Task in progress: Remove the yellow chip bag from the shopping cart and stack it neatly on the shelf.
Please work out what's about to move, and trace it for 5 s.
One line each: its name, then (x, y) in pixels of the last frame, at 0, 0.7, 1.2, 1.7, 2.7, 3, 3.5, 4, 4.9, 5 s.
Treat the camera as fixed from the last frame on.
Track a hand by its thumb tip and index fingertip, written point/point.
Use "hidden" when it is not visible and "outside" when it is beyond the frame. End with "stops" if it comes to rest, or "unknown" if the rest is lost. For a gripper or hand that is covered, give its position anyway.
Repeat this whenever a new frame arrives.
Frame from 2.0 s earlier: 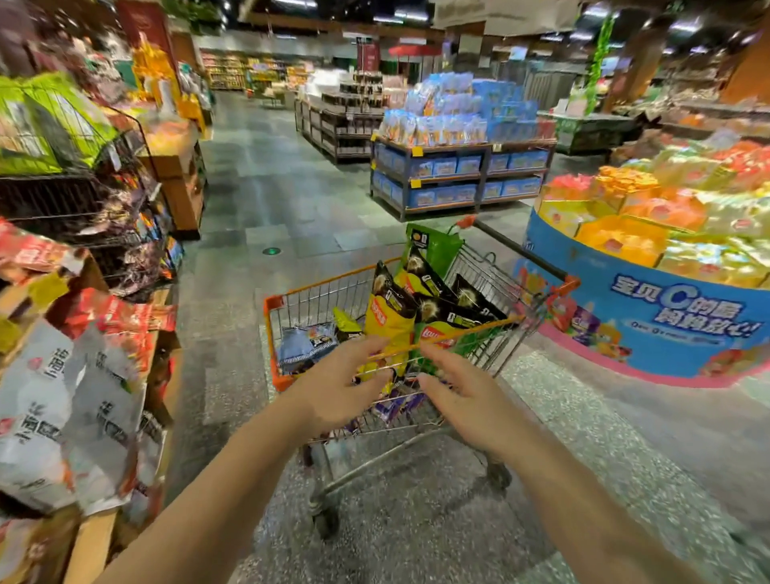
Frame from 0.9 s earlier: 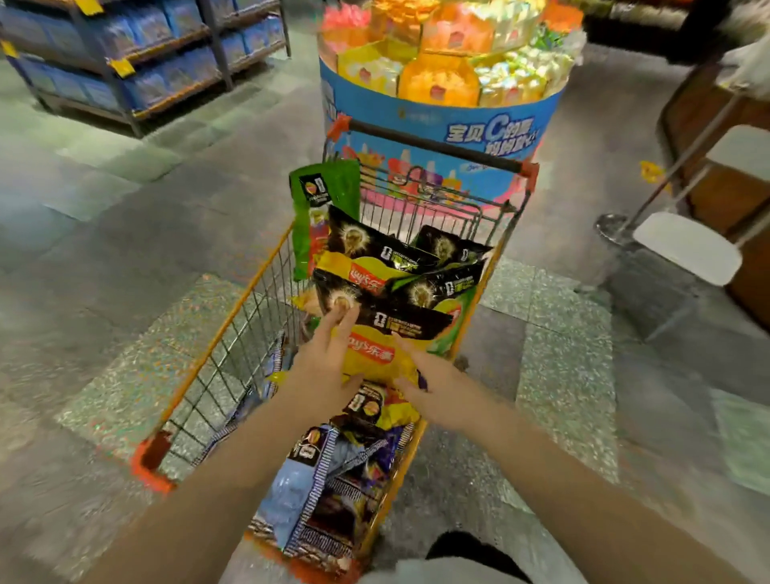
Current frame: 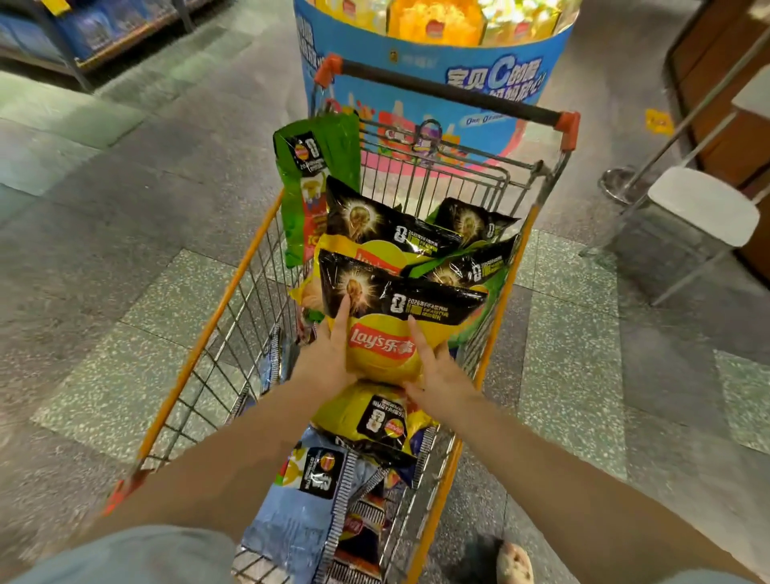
yellow and black Lay's chip bag: (387, 323) (342, 258) outside hidden hidden hidden hidden hidden hidden hidden
left hand: (365, 370)/(344, 294) (346, 348)/(277, 240) unknown
right hand: (398, 376)/(411, 311) (370, 336)/(414, 216) unknown

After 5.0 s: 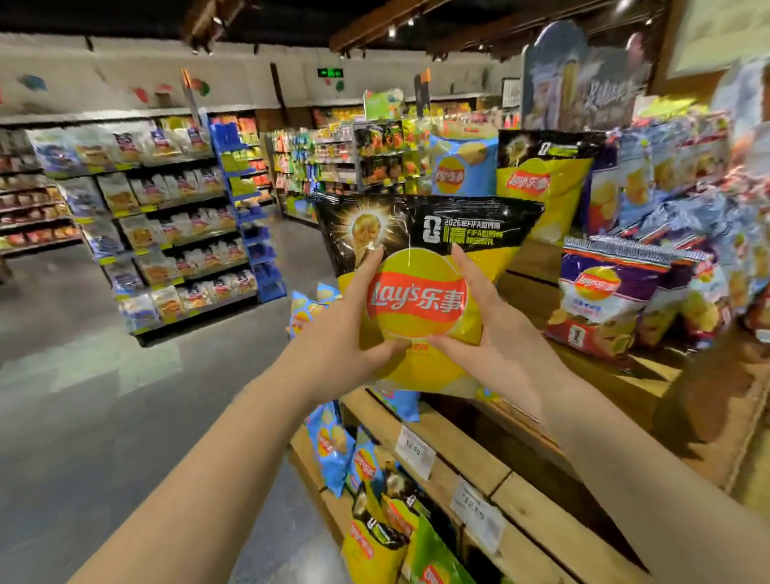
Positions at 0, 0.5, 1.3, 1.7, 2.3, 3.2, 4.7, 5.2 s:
yellow and black Lay's chip bag: (420, 293) (461, 264) (492, 251) (509, 262) (519, 271) stops
left hand: (412, 338)/(380, 237) (442, 292)/(437, 227) (473, 263)/(475, 224) (491, 275)/(485, 234) (512, 293)/(521, 244) (513, 274)/(526, 245) (410, 381)/(455, 350) outside
right hand: (426, 333)/(455, 237) (457, 292)/(479, 226) (492, 271)/(504, 225) (506, 280)/(530, 241) (541, 291)/(571, 264) (577, 283)/(598, 261) (416, 371)/(449, 350) outside

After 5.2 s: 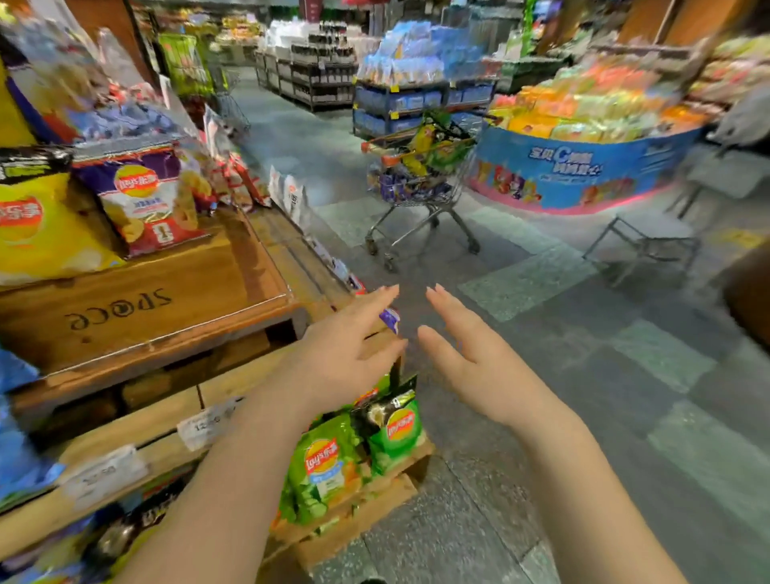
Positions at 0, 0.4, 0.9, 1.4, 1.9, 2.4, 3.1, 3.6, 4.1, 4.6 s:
yellow and black Lay's chip bag: (423, 138) (423, 138) (423, 138) (423, 138) (423, 138) (423, 138) (423, 138) (423, 138) (433, 137) (433, 152)
left hand: (406, 338)/(399, 279) (511, 311)/(511, 265) (557, 222)/(560, 194) (573, 178)/(572, 157) (513, 164)/(507, 148) (480, 139)/(478, 125) (454, 111)/(451, 101) (428, 109)/(430, 92) (421, 128)/(428, 107) (421, 144)/(427, 124)
right hand: (417, 328)/(421, 281) (535, 314)/(541, 281) (577, 223)/(577, 203) (593, 176)/(591, 161) (520, 159)/(510, 149) (489, 126)/(477, 127) (464, 106)/(459, 100) (434, 106)/(435, 96) (426, 128)/(433, 118) (425, 143)/(436, 128)

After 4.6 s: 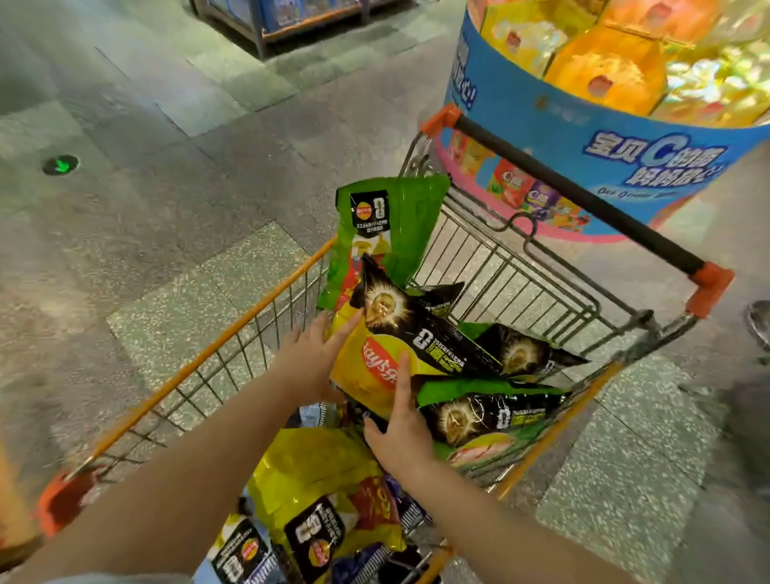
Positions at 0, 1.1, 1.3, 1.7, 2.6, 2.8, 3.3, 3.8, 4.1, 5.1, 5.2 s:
yellow and black Lay's chip bag: (391, 349) (315, 330) (266, 346) hidden hidden hidden hidden hidden hidden hidden hidden
left hand: (346, 395)/(357, 307) (281, 445)/(208, 317) (232, 515)/(107, 362) unknown
right hand: (362, 414)/(409, 354) (258, 463)/(331, 384) (201, 555)/(275, 520) unknown

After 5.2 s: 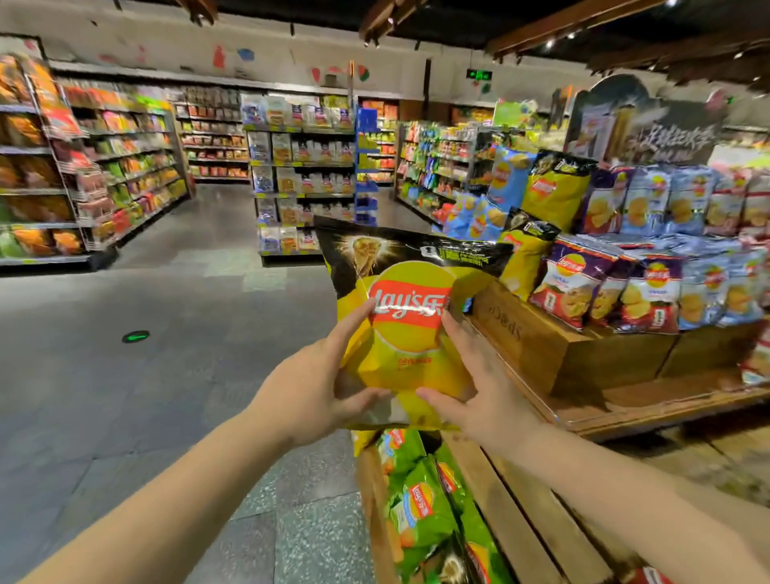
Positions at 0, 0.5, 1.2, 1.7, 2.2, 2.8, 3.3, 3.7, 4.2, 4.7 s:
yellow and black Lay's chip bag: (409, 323) (410, 253) (464, 257) (478, 276) (488, 303) (479, 292) (487, 301) stops
left hand: (393, 394)/(372, 300) (389, 287)/(388, 231) (439, 279)/(446, 237) (455, 288)/(462, 254) (465, 308)/(475, 280) (457, 298)/(472, 282) (472, 298)/(489, 284) (477, 268)/(492, 262) (434, 248)/(459, 249) (355, 346)/(383, 350)
right hand: (417, 389)/(441, 306) (403, 289)/(422, 246) (453, 282)/(460, 252) (463, 294)/(471, 273) (470, 332)/(481, 300) (465, 304)/(477, 286) (475, 309)/(491, 300) (469, 268)/(484, 265) (425, 255)/(438, 255) (333, 365)/(365, 370)

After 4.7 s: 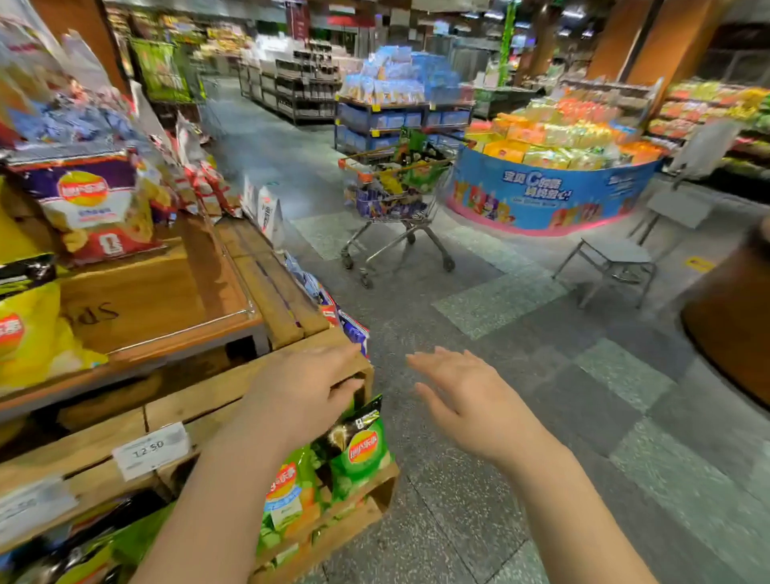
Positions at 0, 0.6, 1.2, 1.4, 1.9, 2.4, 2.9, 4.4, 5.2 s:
left hand: (366, 366)/(370, 330) (515, 307)/(520, 282) (503, 224)/(506, 210) (495, 202)/(496, 190) (465, 166)/(458, 165) (419, 144)/(414, 146) (409, 142)/(406, 143) (393, 171)/(386, 161) (397, 172)/(392, 164)
right hand: (414, 378)/(402, 347) (550, 327)/(534, 310) (521, 230)/(516, 231) (510, 206)/(504, 207) (474, 161)/(466, 161) (426, 138)/(421, 138) (415, 138)/(412, 134) (400, 157)/(392, 147) (400, 166)/(396, 163)

